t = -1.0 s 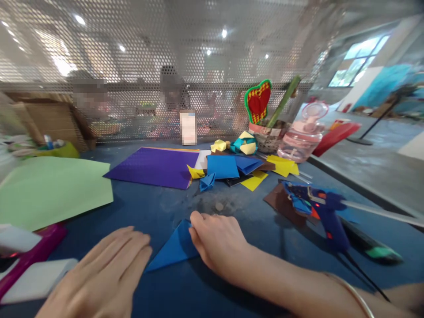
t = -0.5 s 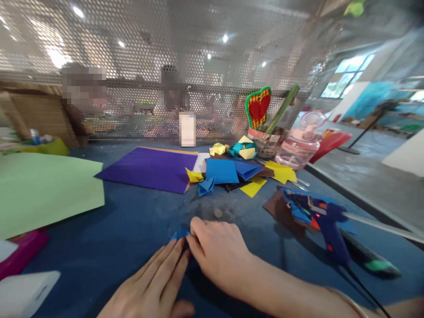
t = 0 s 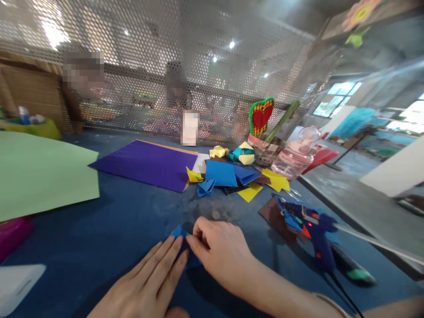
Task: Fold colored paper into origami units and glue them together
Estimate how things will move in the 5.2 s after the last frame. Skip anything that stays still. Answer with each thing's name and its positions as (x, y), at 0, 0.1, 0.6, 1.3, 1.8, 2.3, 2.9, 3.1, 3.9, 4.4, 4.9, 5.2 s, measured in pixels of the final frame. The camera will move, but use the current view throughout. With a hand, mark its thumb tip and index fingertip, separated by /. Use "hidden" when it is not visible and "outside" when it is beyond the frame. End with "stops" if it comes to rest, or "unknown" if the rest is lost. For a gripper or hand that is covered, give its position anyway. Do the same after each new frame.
blue square origami paper: (184, 245) (184, 245) (188, 244) (191, 249) (188, 243) (179, 248) (173, 250) (172, 254) (173, 261) (177, 260) (179, 249) (188, 248)
left hand: (181, 301)/(188, 257) (182, 303)/(188, 256) (177, 308)/(191, 260) (179, 302)/(191, 259) (177, 306)/(191, 263) outside/(177, 282) outside/(168, 310) outside/(163, 303) outside/(145, 304) outside/(144, 312) unknown
right hand: (193, 235)/(198, 241) (192, 235)/(198, 241) (197, 250)/(196, 225) (212, 244)/(208, 221) (201, 253)/(198, 228) (191, 259)/(194, 232) (175, 274)/(187, 262) (176, 274)/(188, 263) (199, 267)/(210, 261) (217, 263)/(225, 256) (217, 264)/(224, 255) (217, 263)/(220, 256)

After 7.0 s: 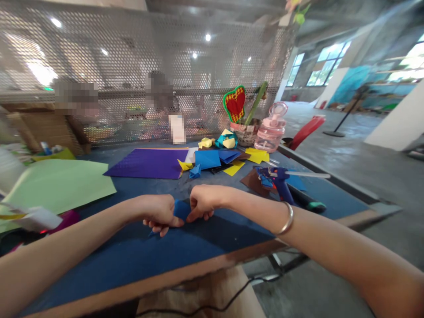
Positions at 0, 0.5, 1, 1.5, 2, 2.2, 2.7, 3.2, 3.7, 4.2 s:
blue square origami paper: (182, 211) (179, 214) (175, 216) (174, 216) (182, 209) (182, 210) (188, 213) (187, 213) (173, 219) (166, 205)
left hand: (184, 224)/(163, 236) (172, 227)/(154, 239) (161, 234)/(136, 244) (151, 240)/(124, 249) (184, 220)/(158, 229) (187, 225)/(164, 234) (182, 226)/(163, 234) (182, 225)/(163, 235) (169, 188)/(164, 198) (176, 187)/(174, 197)
right hand: (188, 226)/(200, 220) (188, 225)/(200, 220) (189, 224)/(199, 219) (189, 225)/(200, 219) (188, 227)/(199, 220) (189, 226)/(199, 220) (204, 220)/(215, 216) (212, 216)/(214, 214) (180, 215)/(184, 201) (188, 199)/(180, 200)

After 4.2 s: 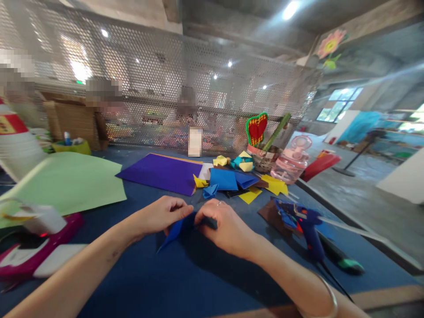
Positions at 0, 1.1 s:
blue square origami paper: (180, 230) (189, 212)
left hand: (194, 210)/(187, 220) (190, 201)/(183, 199)

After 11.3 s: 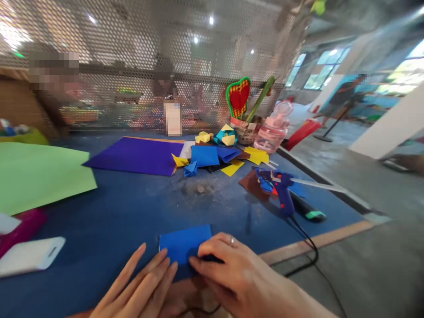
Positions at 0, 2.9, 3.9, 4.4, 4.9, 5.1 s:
blue square origami paper: (185, 245) (190, 246) (191, 244) (181, 257) (186, 274) (185, 273)
right hand: (208, 276)/(189, 265) (206, 265)/(197, 263) unknown

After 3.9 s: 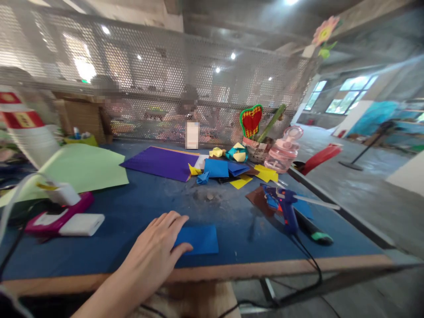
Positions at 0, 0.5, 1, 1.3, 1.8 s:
blue square origami paper: (197, 240) (190, 242) (192, 255) (190, 257) (191, 254)
left hand: (188, 241)/(189, 219) (176, 235)/(186, 217) (177, 259)/(192, 249) (181, 254)/(189, 246) (157, 268)/(182, 258)

